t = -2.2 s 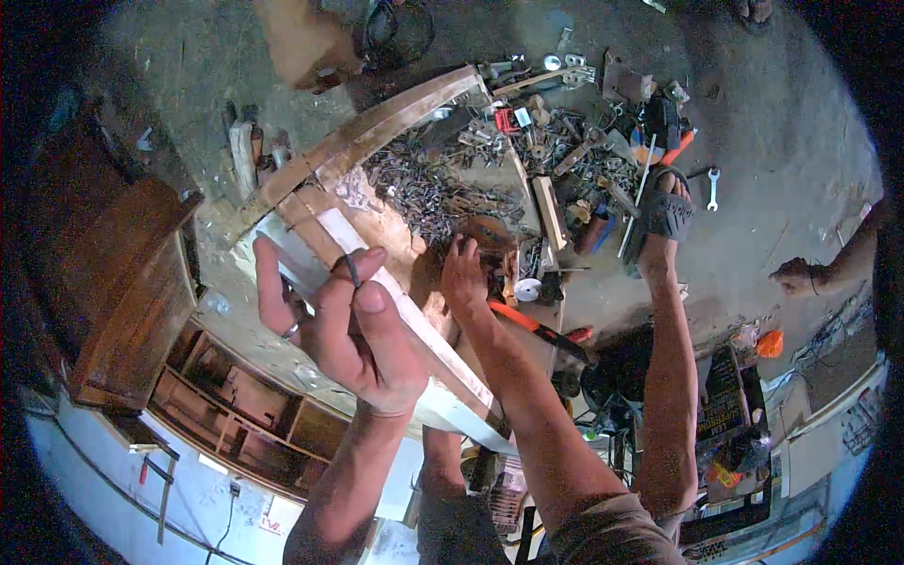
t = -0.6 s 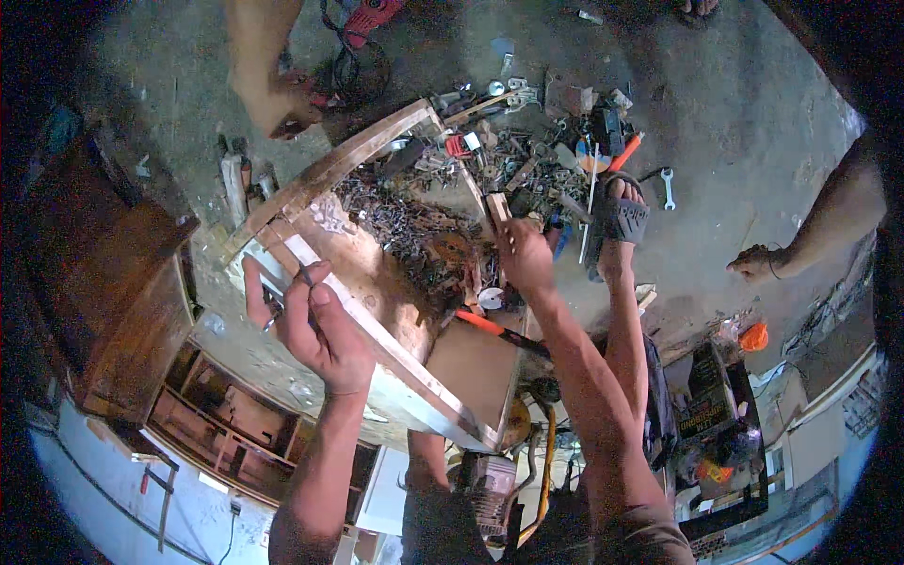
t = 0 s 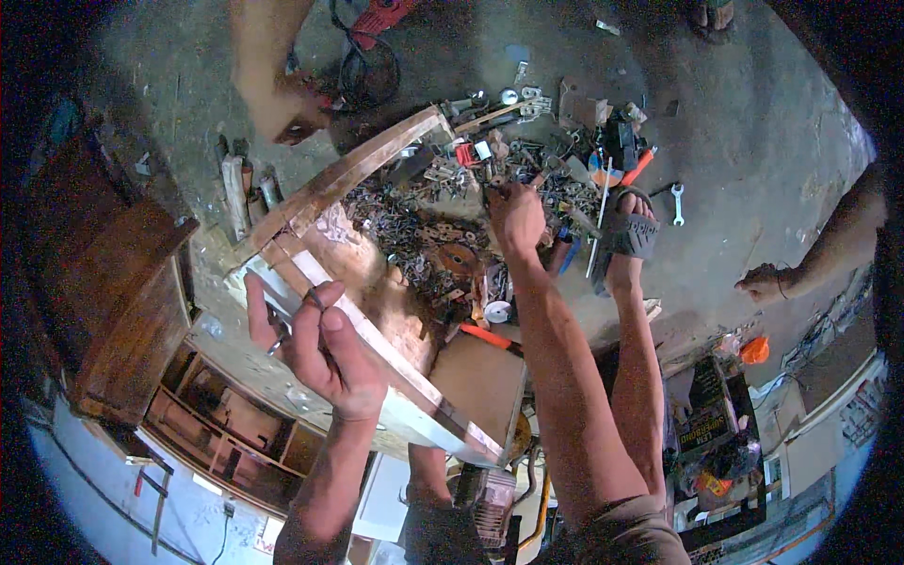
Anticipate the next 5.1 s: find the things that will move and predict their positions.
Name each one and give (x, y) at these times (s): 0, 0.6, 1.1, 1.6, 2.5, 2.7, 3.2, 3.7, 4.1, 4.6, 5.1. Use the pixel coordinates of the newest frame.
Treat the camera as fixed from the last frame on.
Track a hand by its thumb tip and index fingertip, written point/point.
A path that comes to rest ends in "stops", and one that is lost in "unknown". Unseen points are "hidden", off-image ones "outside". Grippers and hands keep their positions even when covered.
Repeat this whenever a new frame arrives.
dark metal nails: (316, 301) (319, 297) (333, 293) (359, 283) (320, 308) (336, 303) (338, 310) stops
brown cutting disc with blue label: (455, 260) (455, 260) (455, 260) (455, 260) (455, 260) (471, 234) stops
left hand: (322, 310)/(331, 287) (328, 306)/(332, 280) (337, 306)/(335, 293) (346, 299)/(338, 285) (334, 312)/(336, 293) (337, 315)/(334, 296) (338, 319)/(338, 297) (338, 315)/(336, 301) (332, 322)/(336, 303) stops
right hand: (494, 188)/(508, 189) (522, 227)/(519, 225) (354, 277)/(354, 265) (475, 262)/(458, 242) (469, 267)/(471, 263) (489, 266)/(488, 262) (402, 275)/(385, 247) (439, 278)/(430, 252) (416, 262)/(415, 237) (428, 271)/(425, 249) (444, 299)/(449, 280)

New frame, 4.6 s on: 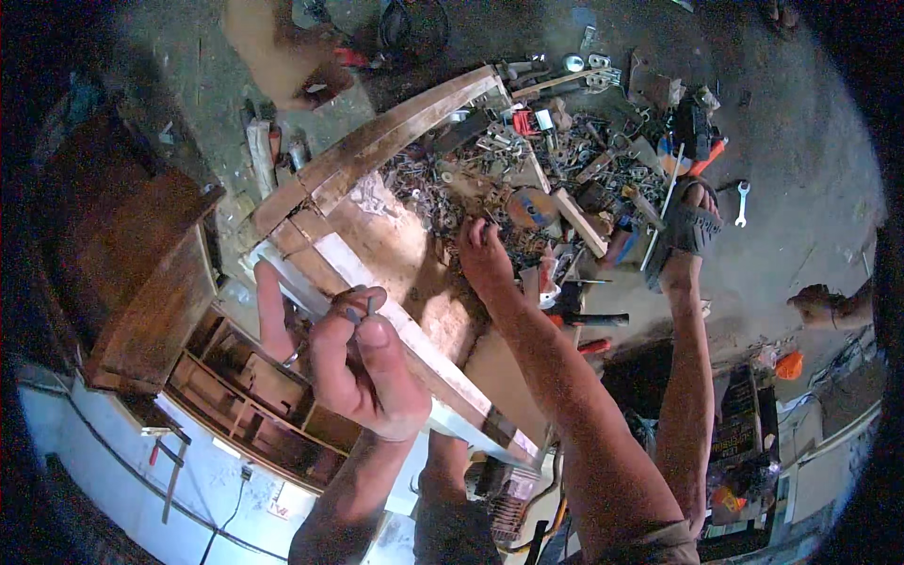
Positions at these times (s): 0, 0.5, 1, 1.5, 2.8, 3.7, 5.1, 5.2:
white wooden drawer: (403, 282) (403, 282) (403, 282) (382, 272) (381, 275) (378, 274) stops
dark metal nails: (362, 309) (359, 306) (260, 253) (204, 219) (208, 204) (205, 206) (212, 200) (211, 201)
left hand: (366, 321)/(366, 296) (358, 317)/(359, 295) (234, 285)/(230, 239) (215, 234)/(234, 213) (227, 228)/(242, 205) (216, 230)/(241, 213) (218, 220)/(255, 207) (217, 222)/(251, 208)
right hand: (472, 247)/(469, 223) (487, 279)/(494, 258) (433, 221)/(432, 196) (430, 222)/(427, 195) (451, 288)/(454, 275) (451, 238)/(456, 219) (428, 218)/(431, 194) (427, 214)/(431, 187)

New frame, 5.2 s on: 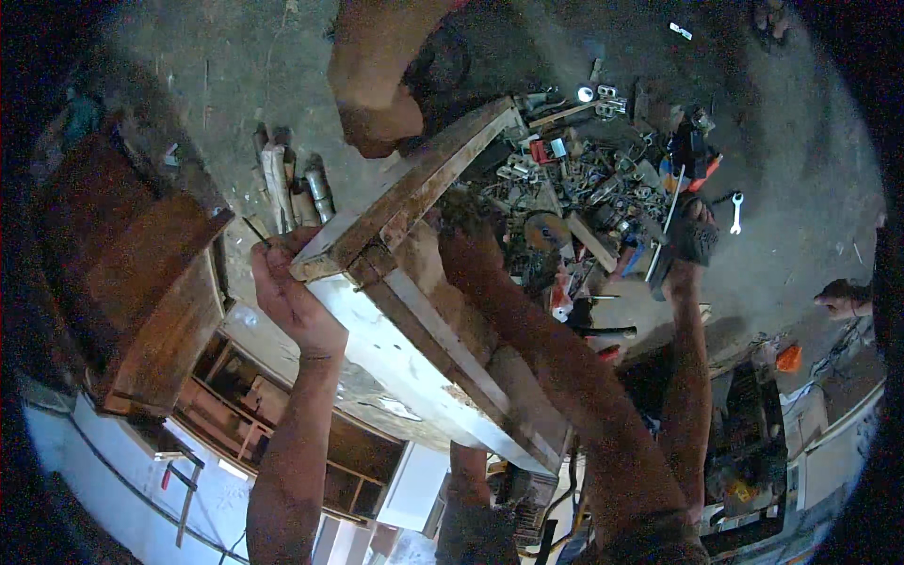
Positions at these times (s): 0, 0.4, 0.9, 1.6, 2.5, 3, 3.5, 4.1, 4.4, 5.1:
white wooden drawer: (424, 297) (433, 292) (432, 297) (442, 296) (454, 290) (450, 294) (447, 300) (435, 302) (439, 310) (432, 314)
orange-handled hammer: (579, 333) (579, 333) (579, 333) (579, 333) (600, 184) (566, 290) (557, 309) (544, 256) (583, 353) (501, 282)
left hand: (266, 252)/(296, 238) (275, 243)/(304, 232) (274, 247)/(299, 234) (267, 252)/(285, 233) (274, 241)/(287, 224) (263, 251)/(269, 231) (270, 245)/(284, 224) (257, 244)/(276, 227) (270, 248)/(285, 227) (271, 254)/(283, 235)
right hand: (448, 237)/(451, 211) (477, 179)/(476, 155) (496, 288)/(491, 267) (518, 300)/(510, 280) (570, 229)/(580, 233) (575, 328)/(580, 312) (564, 307)/(584, 294) (578, 265)/(592, 244) (607, 350)/(631, 341) (529, 323)/(538, 312)

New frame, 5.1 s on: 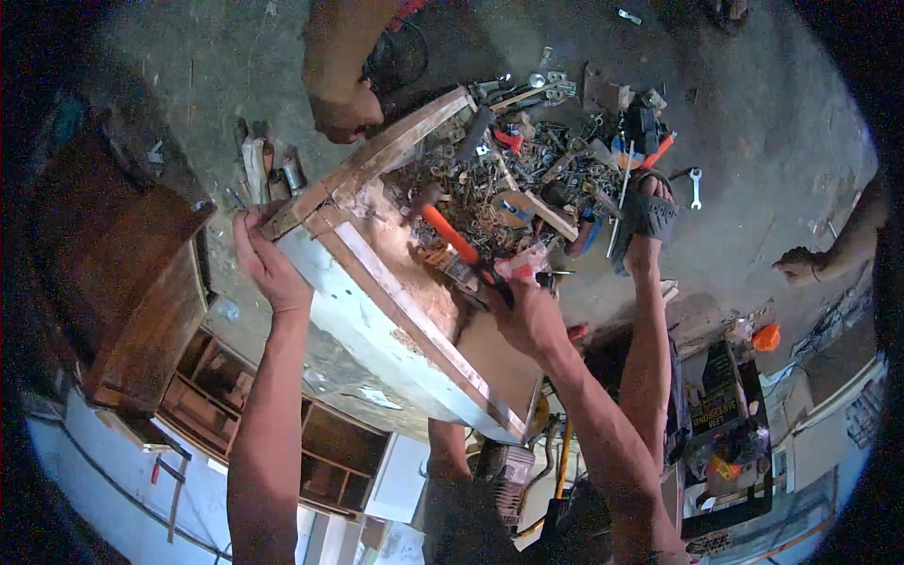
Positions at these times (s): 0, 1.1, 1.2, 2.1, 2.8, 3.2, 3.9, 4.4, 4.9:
white wooden drawer: (395, 275) (399, 271) (400, 273) (411, 268) (407, 264) (410, 266) (405, 268) (423, 262) (420, 259)
orange-handled hammer: (458, 243) (479, 290) (494, 315) (490, 317) (516, 312) (471, 262) (504, 304) (488, 203) (507, 308)
dark metal nails: (237, 201) (245, 193) (245, 190) (238, 191) (236, 187) (237, 190) (232, 195) (236, 187) (239, 182)
red and black screwdriver: hidden hidden hidden hidden hidden hidden (505, 258) (477, 157) (502, 163)
left hand: (252, 221)/(263, 206) (257, 213)/(275, 201) (253, 214)/(269, 202) (251, 213)/(269, 199) (249, 216)/(263, 201) (250, 211)/(262, 193) (247, 220)/(248, 200) (243, 207)/(251, 190) (251, 206)/(260, 186)
right hand: (494, 291)/(503, 282) (503, 318)/(517, 314) (518, 347)/(534, 349) (515, 356)/(523, 354) (530, 346)/(539, 345) (487, 317)/(495, 304) (535, 327)/(537, 324) (516, 228)/(519, 215) (530, 315)/(525, 304)

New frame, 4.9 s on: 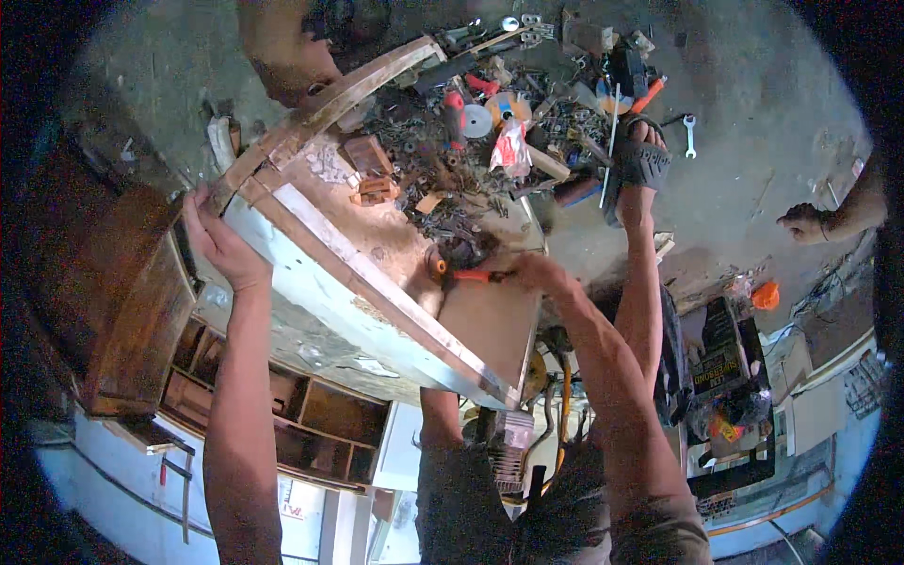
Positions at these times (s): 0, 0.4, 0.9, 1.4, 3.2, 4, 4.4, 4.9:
white wooden drawer: (374, 233) (364, 239) (364, 240) (364, 245) (357, 250) (355, 247) (360, 244) (370, 237)
orange-handled hammer: (476, 275) (467, 219) (447, 244) (468, 281) (436, 265) (421, 252) stops
long metal nail: hidden hidden hidden hidden hidden hidden (428, 168) (460, 230)
right hand: (501, 281)/(495, 270) (518, 216)/(519, 210) (507, 255)/(502, 245) (509, 299)/(509, 290) (489, 290)/(491, 278) (447, 210)/(449, 196) (429, 179)/(430, 174) (466, 214)/(454, 217)

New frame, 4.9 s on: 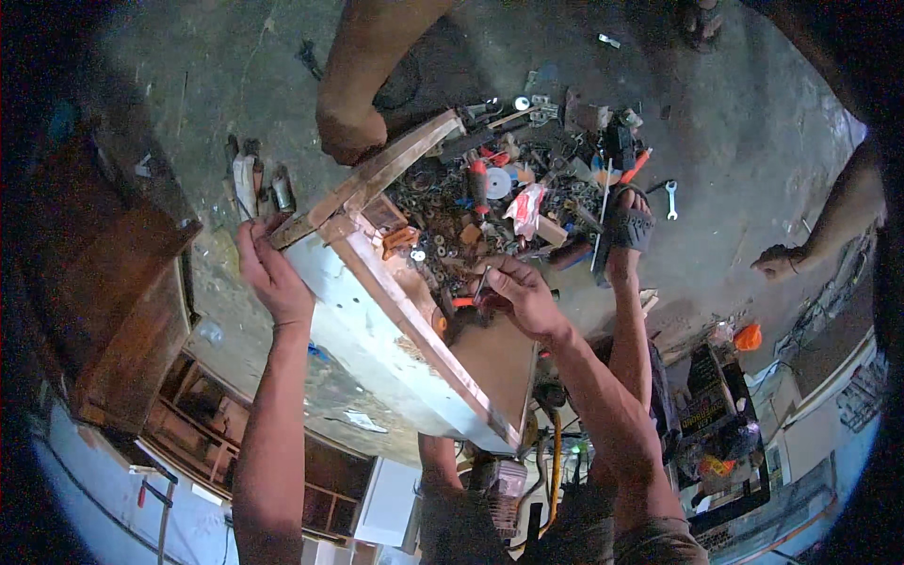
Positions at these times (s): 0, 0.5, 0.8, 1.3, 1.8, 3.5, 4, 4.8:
white wooden drawer: (395, 282) (404, 297) (418, 314) (418, 314) (385, 289) (394, 300) (400, 301) (400, 295)
orange-handled hammer: (469, 301) (469, 301) (469, 301) (469, 301) (469, 301) (422, 201) (468, 294) (465, 298)
dark metal nails: (243, 212) hidden hidden hidden (224, 177) hidden hidden hidden
long metal nail: (483, 281) (481, 308) (432, 349) (467, 389) hidden hidden hidden hidden
left hand: (257, 231)/(265, 216) (259, 215)/(278, 215) (270, 288)/(300, 286) (278, 282)/(301, 289) (227, 194)/(245, 190) (241, 196)/(255, 198) (241, 200)/(258, 196) (246, 196)/(261, 195)
right hand: (489, 267)/(477, 269) (496, 291)/(478, 282) (451, 330)/(432, 315) (471, 397)/(470, 376) (536, 291)/(535, 274) (482, 244)/(454, 212) (515, 309)/(493, 287) (502, 318)/(483, 293)

